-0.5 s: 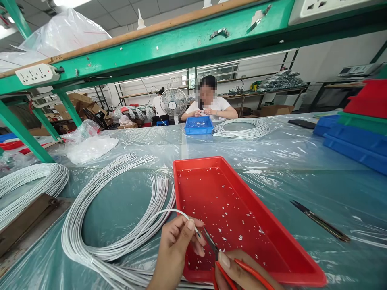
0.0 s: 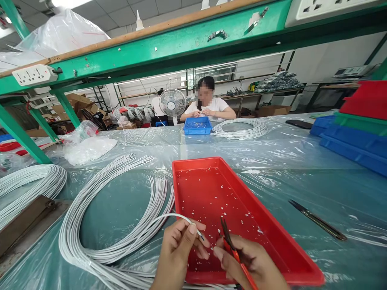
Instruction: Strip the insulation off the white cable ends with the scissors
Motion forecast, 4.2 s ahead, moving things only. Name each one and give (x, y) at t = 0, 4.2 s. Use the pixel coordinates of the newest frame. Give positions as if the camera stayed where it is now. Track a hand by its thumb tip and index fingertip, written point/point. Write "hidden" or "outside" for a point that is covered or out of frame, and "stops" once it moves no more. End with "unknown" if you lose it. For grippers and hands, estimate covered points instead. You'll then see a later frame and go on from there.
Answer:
white cable: (180, 216) (184, 223)
left hand: (197, 222)/(206, 228) (199, 228)/(211, 239)

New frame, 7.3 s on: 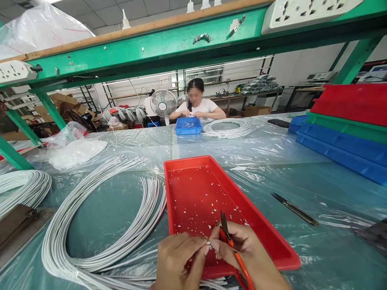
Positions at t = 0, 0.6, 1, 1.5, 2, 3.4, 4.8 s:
orange-handled scissors: (231, 246) (232, 241) (240, 249) (244, 239) (274, 260) (260, 280) (218, 264)
white cable: hidden hidden hidden hidden hidden (199, 288) (172, 210)
left hand: (203, 249)/(210, 246) (207, 242)/(214, 249) (202, 241)/(206, 255) unknown
right hand: (208, 247)/(215, 250) (208, 243)/(216, 250) (214, 234)/(219, 241) (225, 221)/(228, 232) (249, 243)/(256, 256) (232, 272)/(243, 279) (209, 249)/(209, 278)

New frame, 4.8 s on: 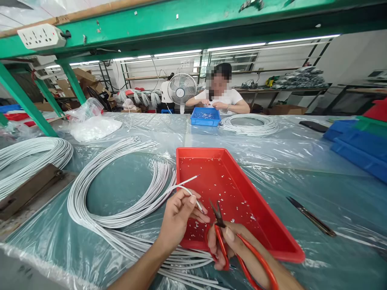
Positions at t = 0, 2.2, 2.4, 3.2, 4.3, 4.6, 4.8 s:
orange-handled scissors: (226, 240) hidden hidden (224, 232) (215, 234) (228, 223) (242, 216)
white cable: (184, 188) (181, 192) (180, 192) (182, 200) (185, 207) (184, 200) (186, 199)
left hand: (197, 195)/(200, 199) (197, 197)/(196, 204) (196, 197)/(195, 206) (196, 203)/(196, 209) (199, 209)/(201, 214) (198, 200)/(197, 209) (198, 198)/(197, 208)

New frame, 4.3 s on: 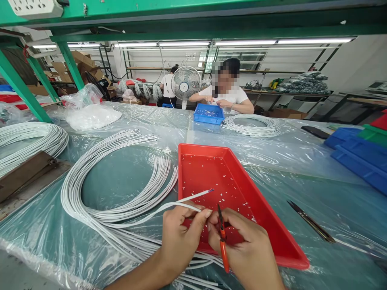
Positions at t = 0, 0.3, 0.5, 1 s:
orange-handled scissors: (223, 238) (238, 228) (251, 220) (241, 252)
white cable: (190, 207) (190, 199) (192, 199) (197, 204)
left hand: (207, 211)/(208, 216) (206, 201)/(204, 210) (206, 199)/(204, 209) (211, 204)/(212, 223)
right hand: (213, 225)/(214, 231) (227, 214)/(226, 215) (237, 205)/(243, 216) (244, 239)/(227, 240)

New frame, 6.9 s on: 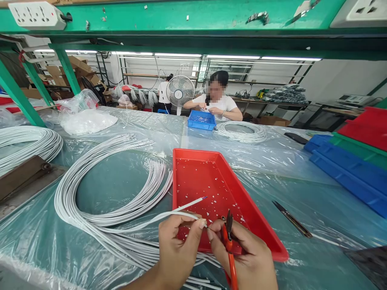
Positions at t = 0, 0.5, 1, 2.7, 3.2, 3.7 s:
orange-handled scissors: (229, 243) (220, 246) (214, 244) hidden hidden outside

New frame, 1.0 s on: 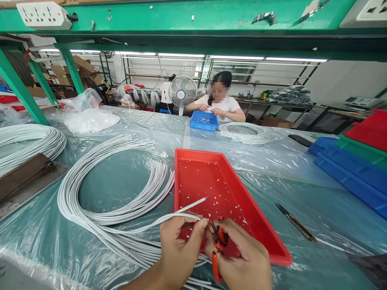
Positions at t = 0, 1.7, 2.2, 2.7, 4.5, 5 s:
orange-handled scissors: (217, 246) hidden hidden outside outside (247, 224)

